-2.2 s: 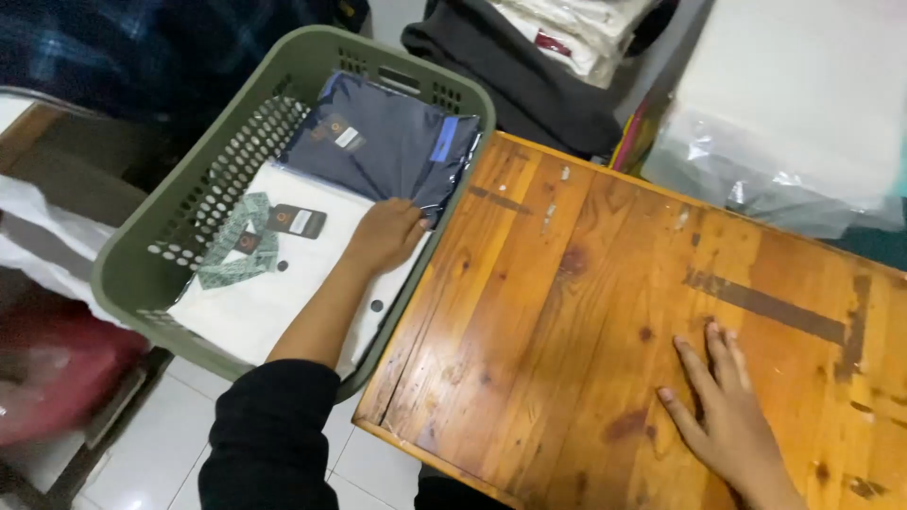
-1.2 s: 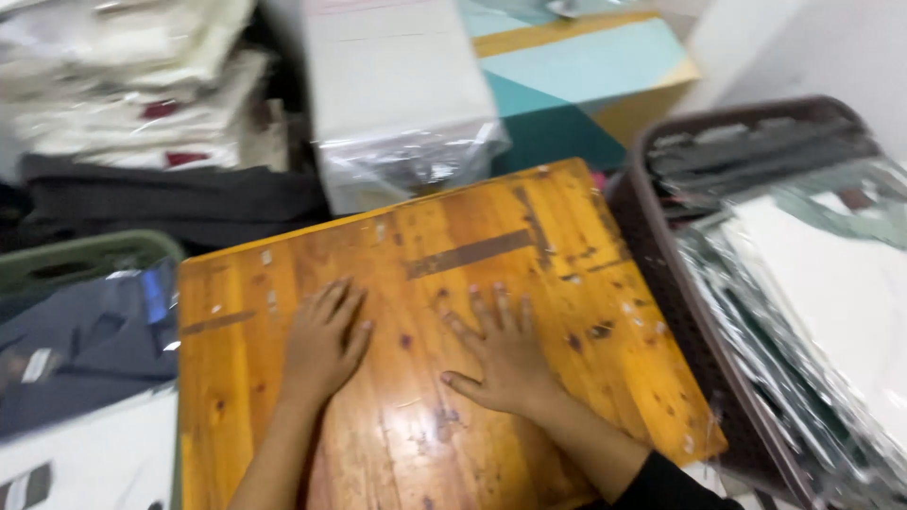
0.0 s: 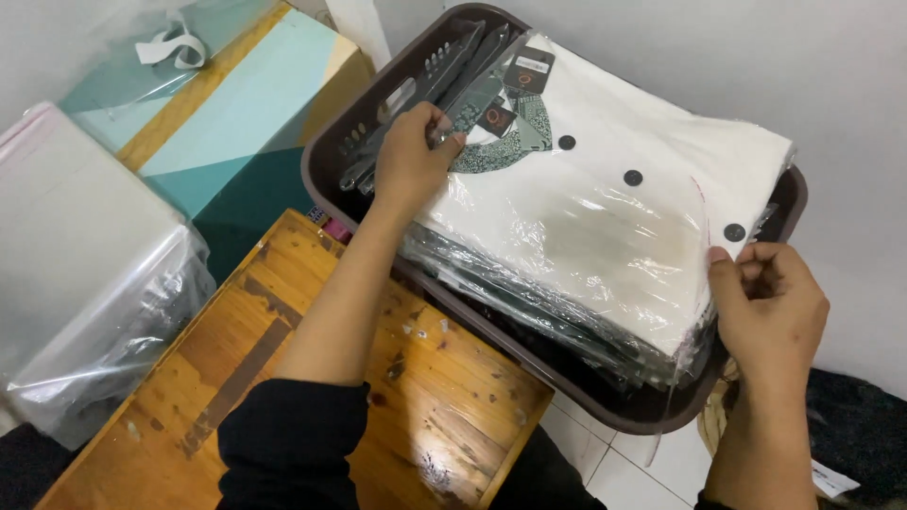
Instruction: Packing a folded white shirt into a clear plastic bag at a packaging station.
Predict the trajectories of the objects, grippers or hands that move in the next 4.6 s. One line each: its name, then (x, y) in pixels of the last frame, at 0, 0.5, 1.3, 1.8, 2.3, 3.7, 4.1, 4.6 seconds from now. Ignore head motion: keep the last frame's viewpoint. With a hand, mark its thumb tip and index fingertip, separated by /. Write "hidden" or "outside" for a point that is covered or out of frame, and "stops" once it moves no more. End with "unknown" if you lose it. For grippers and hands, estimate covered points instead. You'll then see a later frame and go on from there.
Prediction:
folded white shirt with green patterned collar: (602, 191) (554, 232) outside outside outside outside (294, 424) (286, 388)
crinkled clear plastic bag: (598, 198) (550, 236) outside outside outside outside outside outside
bagged white shirt with green collar: hidden hidden (428, 290) (425, 292) (390, 277) stops
left hand: (460, 135)/(445, 139) (391, 217)/(378, 211) outside outside outside outside outside outside
right hand: (721, 255)/(734, 265) (701, 270)/(721, 273) (309, 453)/(306, 417) (473, 345)/(450, 303) unknown

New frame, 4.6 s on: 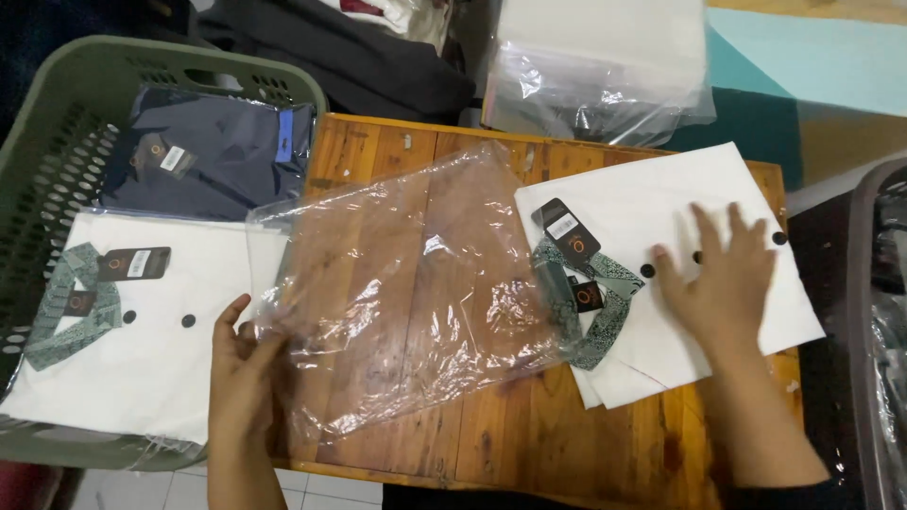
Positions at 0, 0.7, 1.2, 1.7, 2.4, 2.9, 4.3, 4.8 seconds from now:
folded white shirt with green patterned collar: (669, 273) (640, 297) (634, 293) stops
crinkled clear plastic bag: (404, 290) (373, 349) (427, 340) (580, 375) (572, 359) (575, 373) (568, 368) (580, 368)
left hand: (280, 329)/(249, 298) (253, 444)/(229, 388) (367, 389)/(347, 337) (361, 421)/(427, 390) (458, 320)/(477, 306) (435, 357)/(448, 333) (437, 354)/(404, 303) (457, 387)/(458, 349)
right hand: (663, 248)/(698, 206) (610, 377)/(584, 322) (634, 357)/(610, 329) (696, 299)/(717, 251) (710, 339)/(732, 296) (687, 394)/(689, 356) (735, 378)/(666, 353) (707, 375)/(681, 341)

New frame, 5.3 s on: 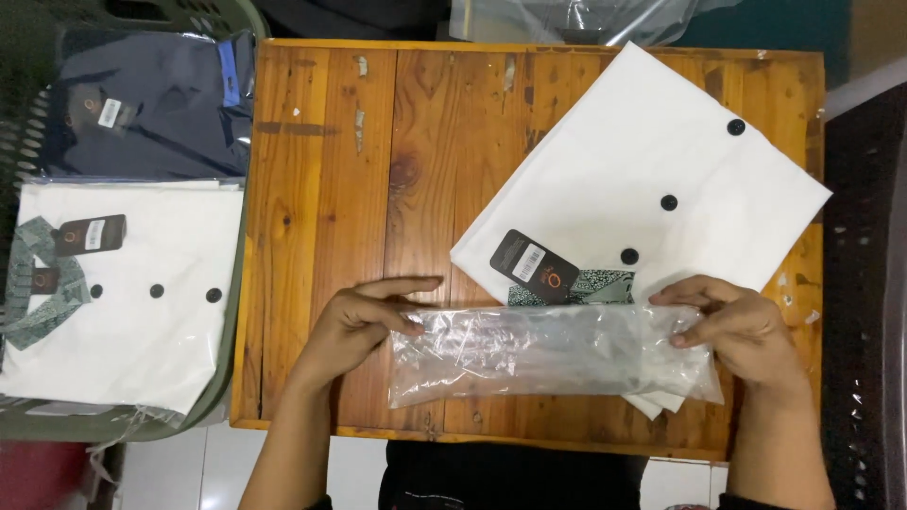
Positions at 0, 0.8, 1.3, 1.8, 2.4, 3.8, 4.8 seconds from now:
crinkled clear plastic bag: (553, 354) (464, 329) (269, 405) (58, 461) outside hidden hidden
white plastic carrier bag: hidden hidden outside outside (7, 490) outside hidden
left hand: (398, 322)/(422, 331) (343, 356)/(310, 307) (121, 472)/(41, 450) (108, 433)/(99, 417) (77, 470)/(36, 479) (102, 440)/(69, 428) (30, 503)/outside
right hand: (683, 344)/(681, 348) (601, 354)/(630, 285) (384, 368)/(400, 372) (160, 456)/(135, 438) (31, 488)/outside outside (714, 222)/(720, 175)

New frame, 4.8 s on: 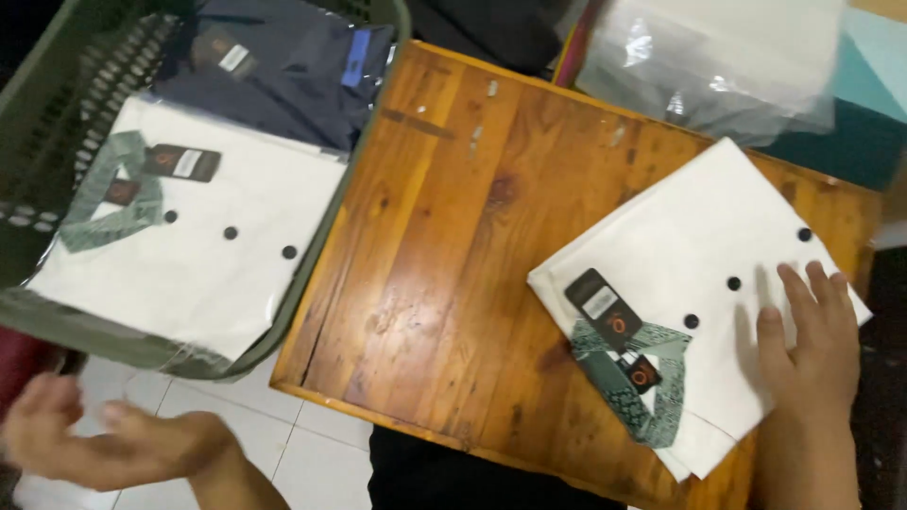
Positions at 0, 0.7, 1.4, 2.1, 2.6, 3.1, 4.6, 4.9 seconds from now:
folded white shirt with green patterned collar: (697, 300) (658, 310) (583, 327) stops
smooth clear plastic bag: hidden hidden hidden hidden (714, 46) (719, 72) (661, 273) (661, 261)
left hand: (114, 398)/(85, 379) (508, 301)/(582, 295) (550, 221)/(567, 160) (552, 204)/(555, 158) (552, 203)/(554, 158) (550, 199)/(550, 148) (579, 273)/(602, 229) (582, 265)/(593, 225)
right hand: (769, 311)/(783, 271) (728, 386)/(746, 351) (610, 394)/(644, 336) (752, 143)/(756, 131) (765, 145)/(768, 128) (778, 189)/(774, 169) (771, 278)/(803, 264) (769, 248)/(800, 227)

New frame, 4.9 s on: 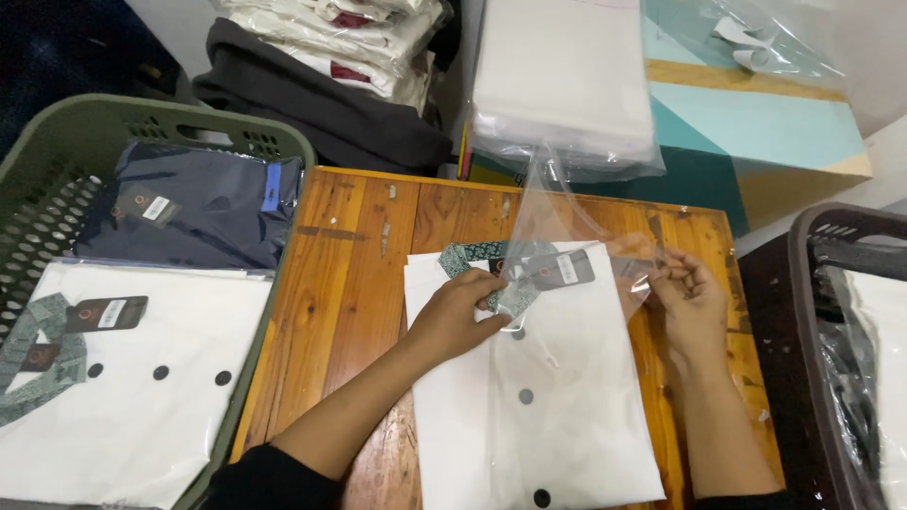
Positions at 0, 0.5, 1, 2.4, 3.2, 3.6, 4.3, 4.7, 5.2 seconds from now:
folded white shirt with green patterned collar: (531, 382) (531, 382) (531, 382) (531, 382) (531, 382) (531, 382) (558, 389) (571, 394) (582, 396)
smooth clear plastic bag: (570, 305) (573, 295) (574, 293) (613, 271) (553, 285) (479, 239) (395, 220) (370, 205) (364, 208)
left hand: (501, 324)/(504, 286) (501, 328)/(495, 308) (501, 331)/(494, 308) (540, 408)/(568, 356) (482, 316)/(485, 278) (449, 303)/(406, 268) (455, 328)/(439, 273) (443, 321)/(419, 268) (435, 308)/(427, 266)
right hand: (653, 273)/(670, 252) (643, 273)/(679, 241) (645, 268)/(677, 244) (660, 197)/(696, 152) (538, 430)/(515, 424) (627, 337)/(627, 291) (567, 399)/(575, 334) (567, 350)/(560, 309) (596, 303)/(626, 295)

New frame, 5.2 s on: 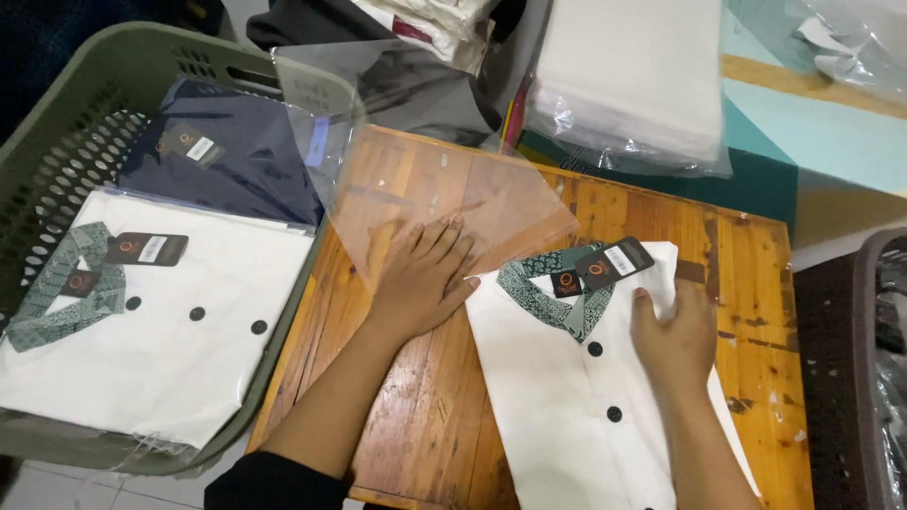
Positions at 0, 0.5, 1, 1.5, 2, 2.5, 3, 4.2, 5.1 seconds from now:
folded white shirt with green patterned collar: (607, 390) (658, 432) (623, 419) (632, 385) (616, 374) (617, 373) (609, 366) (602, 362) (597, 357)
smooth clear plastic bag: (418, 170) (468, 204) (508, 229) (502, 228) (512, 232) (500, 226) (494, 220) (514, 212) (515, 211)
left hand: (478, 282)/(473, 238) (522, 281)/(531, 254) (558, 296)/(567, 268) (557, 327)/(566, 286) (465, 314)/(482, 302) (467, 355)/(462, 336) (468, 330)/(458, 331) (471, 323)/(463, 323) (470, 319)/(457, 319)
right hand: (639, 298)/(670, 293) (701, 358)/(707, 355) (622, 297)/(615, 289) (646, 274)/(668, 266) (499, 408)/(520, 377) (521, 390)/(513, 365) (515, 360)/(505, 341) (501, 325)/(498, 282) (516, 327)/(518, 310)

